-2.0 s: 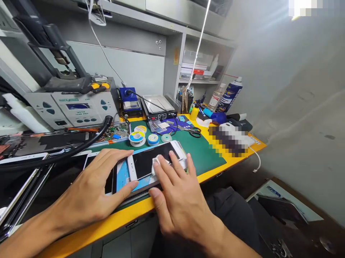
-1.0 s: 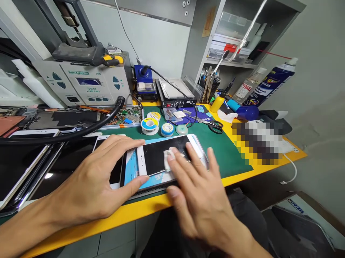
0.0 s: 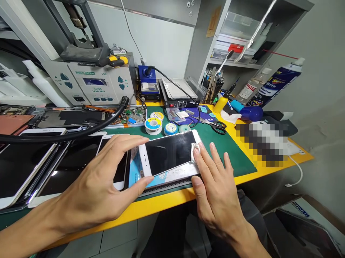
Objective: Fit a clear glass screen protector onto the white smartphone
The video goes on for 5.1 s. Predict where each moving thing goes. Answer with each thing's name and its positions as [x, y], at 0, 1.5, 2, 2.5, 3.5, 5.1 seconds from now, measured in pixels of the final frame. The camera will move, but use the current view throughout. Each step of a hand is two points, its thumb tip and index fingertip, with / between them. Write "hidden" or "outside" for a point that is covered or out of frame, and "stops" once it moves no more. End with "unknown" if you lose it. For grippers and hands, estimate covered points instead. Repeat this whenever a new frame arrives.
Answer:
small folded white wipe: [195, 151] [207, 139] [197, 136] [129, 146] [156, 172] hidden
left hand: [144, 174]/[147, 141] [147, 171]/[141, 138] [147, 172]/[143, 140] [127, 168]/[140, 140] [143, 186]/[151, 148] [144, 173]/[149, 148]
right hand: [197, 178]/[194, 151] [197, 159]/[192, 139] [191, 155]/[190, 135] [121, 176]/[131, 143] [157, 200]/[152, 165] unknown

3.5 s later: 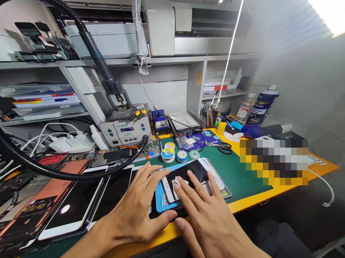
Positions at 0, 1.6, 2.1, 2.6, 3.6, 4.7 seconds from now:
small folded white wipe: [176, 187] hidden hidden [227, 146] stops
left hand: [167, 208]/[170, 173] [167, 196]/[169, 173] [166, 199]/[170, 176] [166, 198]/[170, 175] [167, 199]/[170, 177] [166, 196]/[168, 170]

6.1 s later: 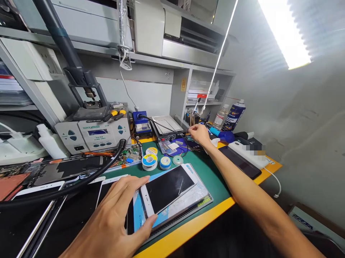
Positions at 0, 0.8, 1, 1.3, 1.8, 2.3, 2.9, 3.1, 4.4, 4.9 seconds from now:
clear glass screen protector: [182, 124] [192, 123] [195, 124] [200, 132] [171, 163] [167, 172] [169, 173] [170, 173] [170, 174] [169, 169]
left hand: [148, 210]/[150, 181] [148, 208]/[148, 179] [147, 206]/[148, 179] [146, 200]/[146, 176] [146, 166]/[144, 166] [145, 175]/[141, 177] [148, 179]/[143, 176] [151, 180]/[144, 176] [148, 178]/[146, 179] [138, 181]/[144, 172]
right hand: [187, 130]/[190, 129] [197, 124]/[196, 122] [202, 123]/[201, 122] [214, 135]/[211, 132] [193, 157]/[187, 154] [184, 163]/[179, 161] [184, 163]/[182, 162] [182, 163]/[182, 164] [185, 161]/[188, 163] [192, 162]/[186, 159]

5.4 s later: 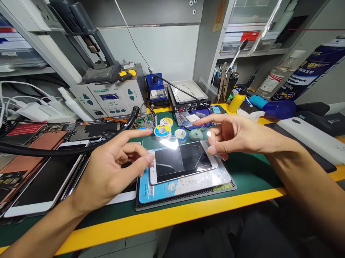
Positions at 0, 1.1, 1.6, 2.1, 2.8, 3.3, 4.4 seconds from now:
left hand: [156, 155]/[152, 137] [157, 158]/[153, 147] [159, 158]/[154, 147] [154, 161]/[149, 145] [159, 159]/[157, 149] [159, 159]/[157, 149] [159, 159]/[154, 148]
right hand: [209, 153]/[195, 129] [204, 151]/[193, 139] [203, 150]/[194, 139] [206, 149]/[195, 139] [201, 147]/[195, 141] unknown

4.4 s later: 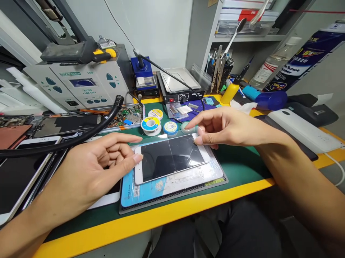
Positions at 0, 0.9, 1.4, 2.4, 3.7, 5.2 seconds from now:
white smartphone: [170, 158] [170, 158] [170, 158] [170, 158] [172, 153] [108, 83]
clear glass screen protector: [169, 150] [170, 152] [170, 153] [170, 152] [171, 148] [108, 85]
left hand: [144, 157]/[139, 144] [145, 156]/[141, 148] [146, 156]/[142, 148] [144, 149]/[143, 150] [150, 163]/[150, 141] [106, 97]/[117, 85]
right hand: [195, 144]/[187, 134] [192, 141]/[190, 136] [191, 140]/[191, 137] [193, 135]/[191, 138] [195, 131]/[183, 127] [255, 60]/[242, 83]

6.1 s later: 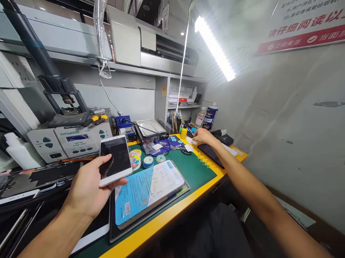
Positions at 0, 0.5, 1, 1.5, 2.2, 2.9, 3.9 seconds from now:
white smartphone: [115, 159] [116, 160] [118, 161] [118, 160] [118, 161] [119, 162] [121, 164]
clear glass screen protector: [115, 158] [116, 159] [118, 160] [118, 160] [118, 160] [119, 162] [120, 164]
crumpled white cloth: [192, 140] [198, 127] [203, 124] [196, 128] [196, 122] hidden [190, 126]
left hand: [113, 159]/[116, 154] [116, 160]/[120, 155] [117, 160]/[124, 156] [119, 160]/[124, 156] [119, 160]/[125, 156] [121, 162]/[125, 157] [124, 164]/[127, 159]
right hand: [191, 135]/[193, 133] [195, 124]/[194, 125] [199, 120]/[196, 121] [198, 122]/[203, 125] [199, 118]/[199, 119] unknown

